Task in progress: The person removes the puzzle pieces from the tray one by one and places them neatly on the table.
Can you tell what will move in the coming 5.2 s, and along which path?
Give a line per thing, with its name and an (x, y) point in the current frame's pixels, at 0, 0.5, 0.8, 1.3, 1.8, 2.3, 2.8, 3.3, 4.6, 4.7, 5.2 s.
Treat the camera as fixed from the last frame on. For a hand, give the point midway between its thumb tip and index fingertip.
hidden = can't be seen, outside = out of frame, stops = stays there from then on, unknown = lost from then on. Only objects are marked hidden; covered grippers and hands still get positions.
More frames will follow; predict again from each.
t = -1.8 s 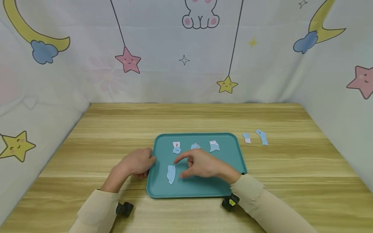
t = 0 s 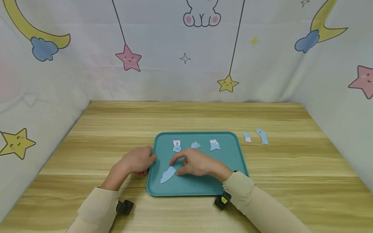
long tapered light blue puzzle piece: (168, 174) (168, 175) (168, 175) (170, 172) (173, 170) (180, 167) (188, 169) (191, 164) (209, 156) (210, 155) (215, 151)
right hand: (171, 170) (171, 171) (172, 170) (173, 168) (177, 167) (185, 164) (190, 162) (194, 157) (212, 150) (214, 150) (220, 147)

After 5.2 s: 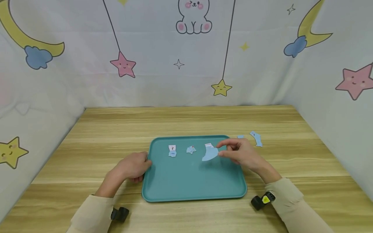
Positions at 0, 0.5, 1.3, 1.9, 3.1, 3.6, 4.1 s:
long tapered light blue puzzle piece: (210, 155) (220, 152) (239, 144) (245, 141) (266, 136) (273, 136) (275, 137)
right hand: (215, 150) (224, 147) (242, 141) (248, 139) (268, 134) (274, 134) (276, 137)

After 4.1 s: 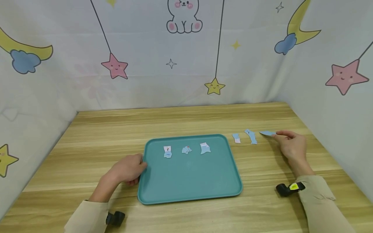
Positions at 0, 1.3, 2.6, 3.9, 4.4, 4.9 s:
right hand: (269, 134) (264, 128) (232, 139) (209, 148) (205, 148) (204, 148)

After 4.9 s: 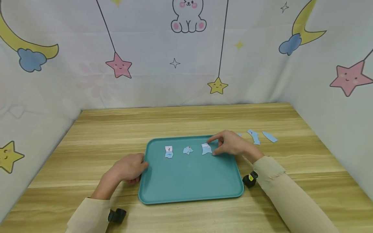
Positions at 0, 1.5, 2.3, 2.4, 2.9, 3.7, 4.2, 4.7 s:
squarish blue puzzle piece with white edge: (206, 149) (206, 149) (208, 148) (208, 148) (208, 148) (212, 148) (213, 148) (218, 149)
right hand: (207, 147) (205, 148) (207, 146) (207, 146) (208, 146) (212, 146) (214, 146) (218, 148)

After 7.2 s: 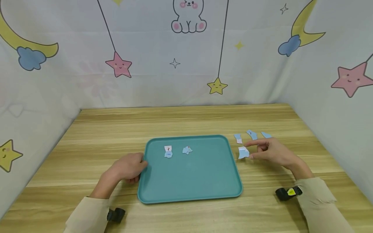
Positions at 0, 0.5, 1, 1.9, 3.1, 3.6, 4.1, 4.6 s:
right hand: (243, 151) (243, 152) (242, 153) (242, 153) (241, 151) (239, 149) (235, 147) (232, 144)

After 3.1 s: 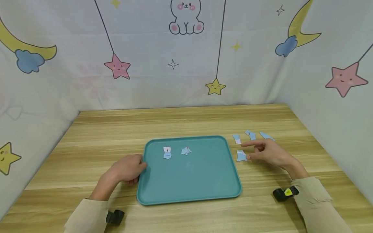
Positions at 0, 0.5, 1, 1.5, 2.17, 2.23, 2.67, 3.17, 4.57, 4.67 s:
right hand: (240, 151) (238, 149) (234, 147) (230, 144) (221, 144) (220, 144) (214, 144) (208, 144) (194, 146) (193, 146)

